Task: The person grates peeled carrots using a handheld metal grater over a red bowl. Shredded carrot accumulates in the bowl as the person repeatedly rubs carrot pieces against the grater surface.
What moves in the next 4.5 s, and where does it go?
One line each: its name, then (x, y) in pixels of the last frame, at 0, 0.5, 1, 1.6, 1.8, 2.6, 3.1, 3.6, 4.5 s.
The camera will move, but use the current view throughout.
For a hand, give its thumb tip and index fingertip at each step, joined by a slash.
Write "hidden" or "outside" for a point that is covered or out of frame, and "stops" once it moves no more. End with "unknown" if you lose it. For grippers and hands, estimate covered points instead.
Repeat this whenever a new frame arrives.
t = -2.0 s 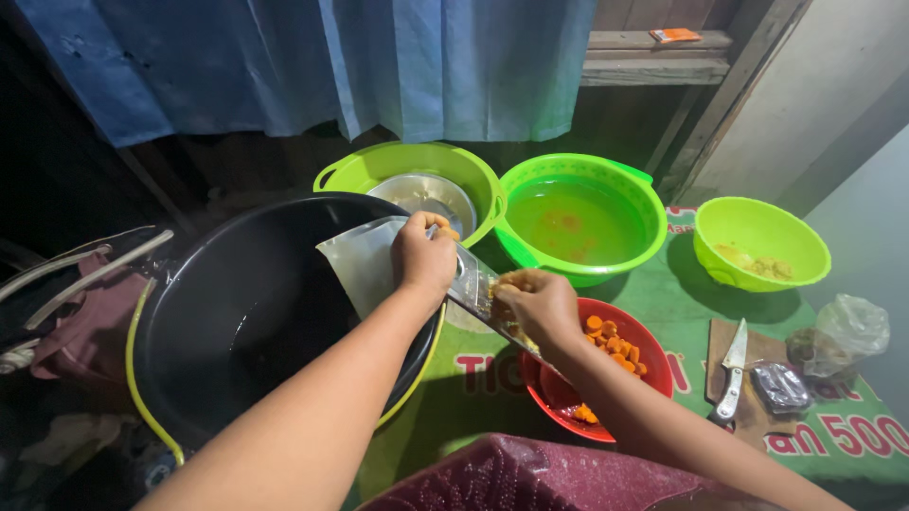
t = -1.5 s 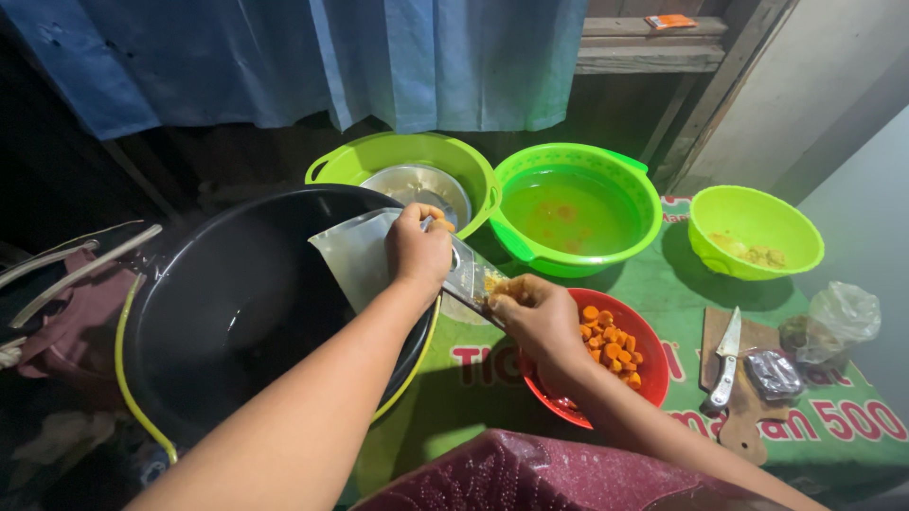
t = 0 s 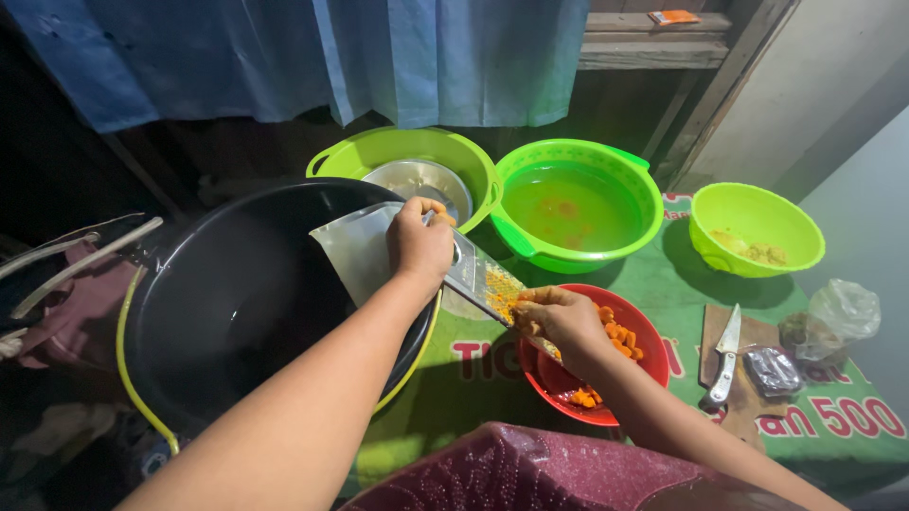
small peeled carrot piece: (517, 308) (523, 302) (509, 295) (550, 322) (500, 288) stops
right hand: (524, 305)/(522, 300) (532, 302)/(529, 295) (521, 301)/(513, 291) (546, 318)/(543, 316) (511, 301)/(509, 294) (508, 289)/(509, 289) (512, 293)/(512, 292) (512, 299)/(510, 300) (508, 300)/(506, 300)

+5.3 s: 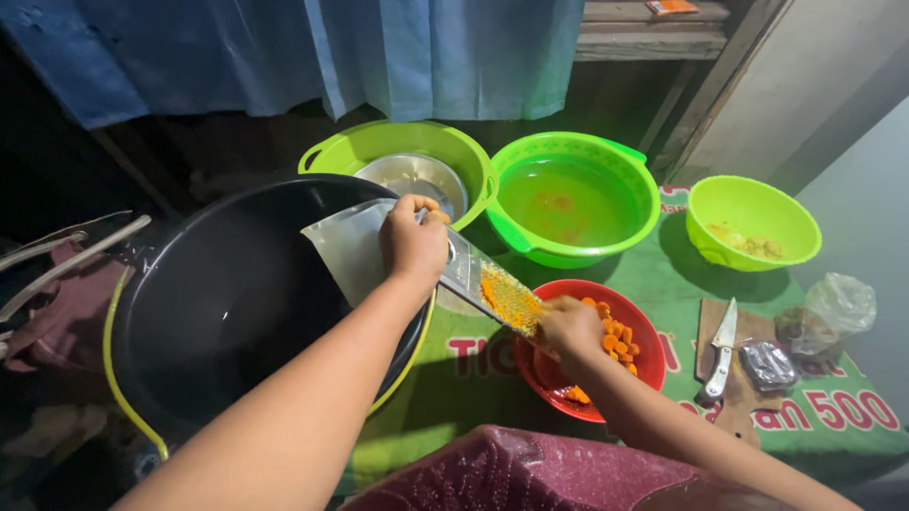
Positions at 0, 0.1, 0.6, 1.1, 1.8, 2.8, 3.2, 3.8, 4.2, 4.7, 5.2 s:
small peeled carrot piece: (540, 315) (507, 291) (546, 315) (528, 307) (515, 299) (521, 300) (519, 297) (534, 305) (521, 300) hidden hidden
right hand: (532, 311)/(534, 312) (513, 304)/(510, 303) (550, 321)/(544, 316) (532, 308)/(529, 308) (521, 305)/(516, 300) (530, 311)/(523, 307) (525, 305)/(520, 301) (529, 314)/(525, 310) (527, 306)/(520, 301) (626, 338)/(625, 335) (606, 335)/(603, 327)

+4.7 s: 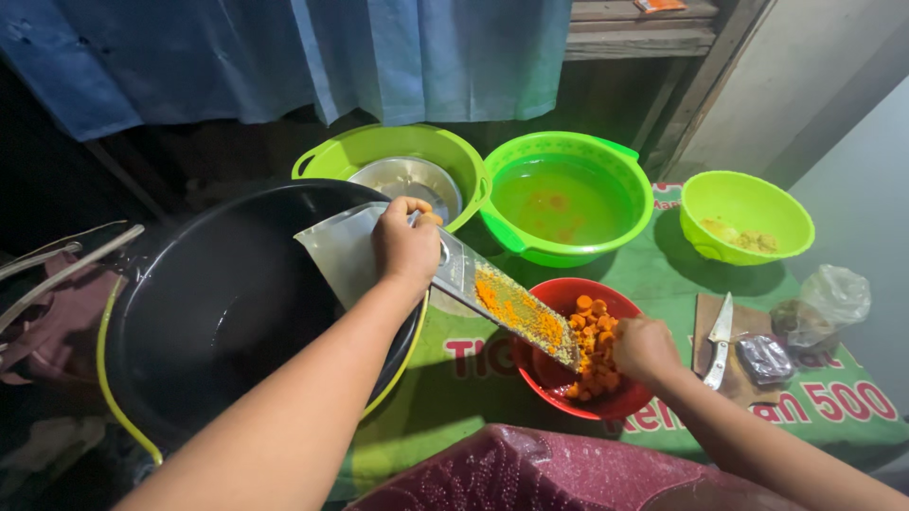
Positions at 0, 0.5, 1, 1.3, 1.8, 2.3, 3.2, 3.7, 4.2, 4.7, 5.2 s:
small peeled carrot piece: hidden (597, 330) (523, 311) (520, 303) (507, 289) (528, 290) (569, 309) (555, 318) (539, 300) (531, 300) (523, 298)
left hand: (426, 219)/(428, 213) (424, 219)/(425, 213) (432, 217)/(431, 212) (427, 213)/(428, 208) (425, 212)/(424, 206) (422, 214)/(421, 207) (448, 215)/(440, 214) (448, 209)/(453, 214) (448, 217)/(451, 215) stops
right hand: (621, 337)/(620, 333) (601, 335)/(598, 327) (526, 306)/(529, 307) (529, 304)/(528, 307) (515, 293)/(509, 283) (530, 290)/(528, 275) (568, 320)/(569, 313) (549, 313)/(546, 313) (538, 294)/(536, 293) (535, 299)/(533, 300) (534, 300)/(531, 301)

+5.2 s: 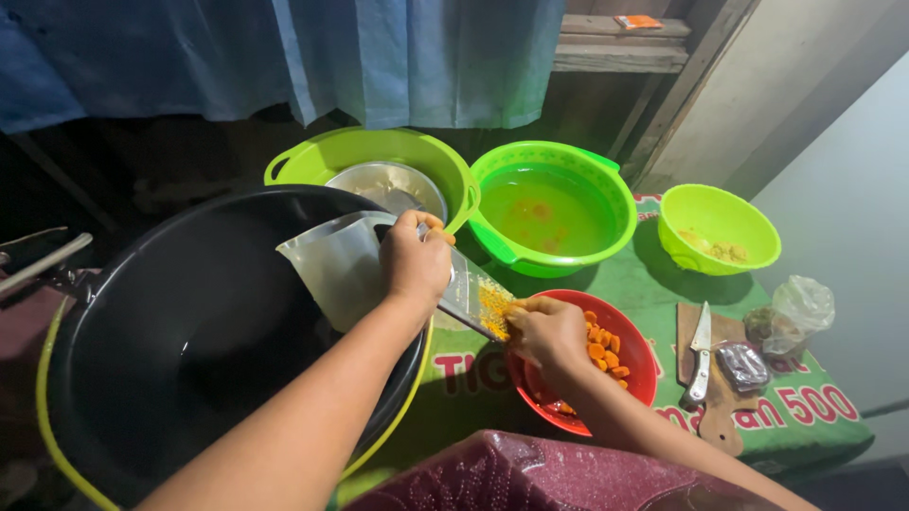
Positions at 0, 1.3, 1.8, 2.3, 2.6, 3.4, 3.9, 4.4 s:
flat metal grater: (487, 302) (491, 306) (490, 303) (491, 308) (473, 320) (491, 386) (504, 397) (489, 352)
small peeled carrot piece: (508, 314) (518, 314) (506, 313) (545, 339) (536, 328) (534, 388) (576, 416) (567, 400)
left hand: (434, 232)/(439, 228) (438, 236)/(443, 230) (439, 235)/(444, 229) (436, 237)/(441, 227) (407, 253)/(406, 248) (426, 304)/(428, 292) (444, 273)/(441, 268) (434, 223)/(424, 227)
right hand: (520, 316)/(517, 317) (522, 311)/(520, 315) (517, 313)/(515, 317) (550, 331)/(549, 336) (540, 325)/(540, 326) (533, 387)/(534, 386) (579, 432)/(570, 424) (592, 486)/(560, 482)

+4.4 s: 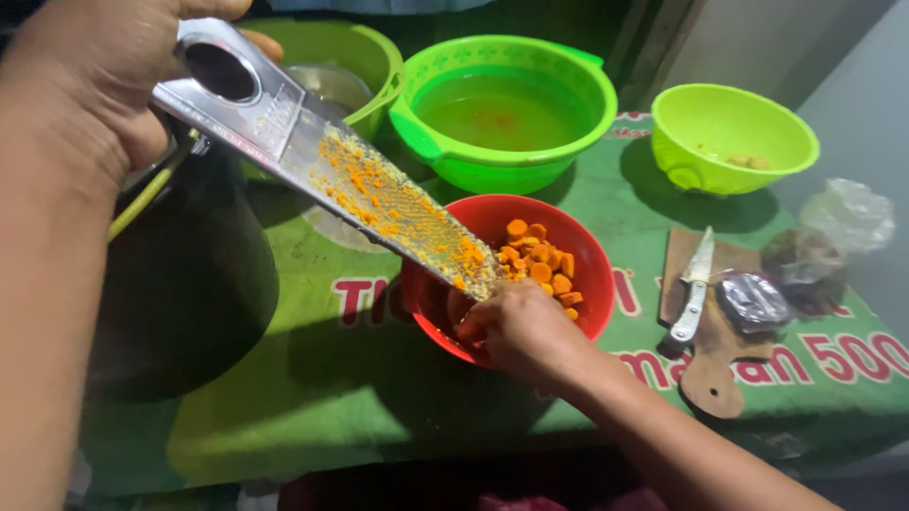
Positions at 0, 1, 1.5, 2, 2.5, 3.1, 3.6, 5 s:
flat metal grater: (348, 175) (387, 195) (413, 203) (415, 202) (407, 202) (416, 210) (410, 226) (402, 221)
small peeled carrot piece: (480, 267) (471, 247) (490, 258) (511, 265) (507, 265) (469, 238) (472, 252) (493, 272)
left hand: outside/(234, 13) (274, 72)/(291, 49) (314, 92)/(329, 74) (307, 88)/(323, 67) (289, 70)/(308, 67) (300, 88)/(322, 79) (287, 108)/(306, 97) (275, 110)/(294, 97)
right hand: (494, 337)/(465, 338) (487, 252)/(484, 244) (491, 253)/(485, 250) (512, 265)/(506, 256) (512, 269)/(508, 266) (480, 240)/(474, 233) (480, 253)/(467, 245) (497, 273)/(487, 270)

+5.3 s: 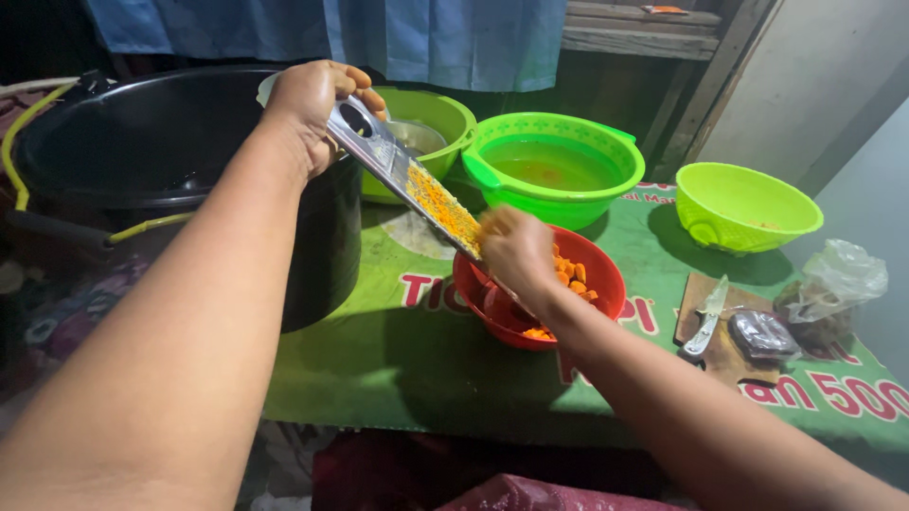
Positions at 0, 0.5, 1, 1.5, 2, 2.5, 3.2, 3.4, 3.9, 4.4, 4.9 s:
small peeled carrot piece: (481, 230) (487, 233) (493, 242) (473, 226) (462, 224) (463, 226) (506, 262) (478, 241) (492, 258) hidden hidden
right hand: (499, 245)/(479, 233) (495, 235)/(486, 223) (503, 246)/(490, 239) (482, 230)/(480, 228) (479, 233)/(475, 226) (483, 235)/(478, 231) (508, 266)/(507, 266) (493, 255)/(489, 253) (495, 262)/(486, 261) (575, 277)/(559, 273) (550, 298)/(547, 296)

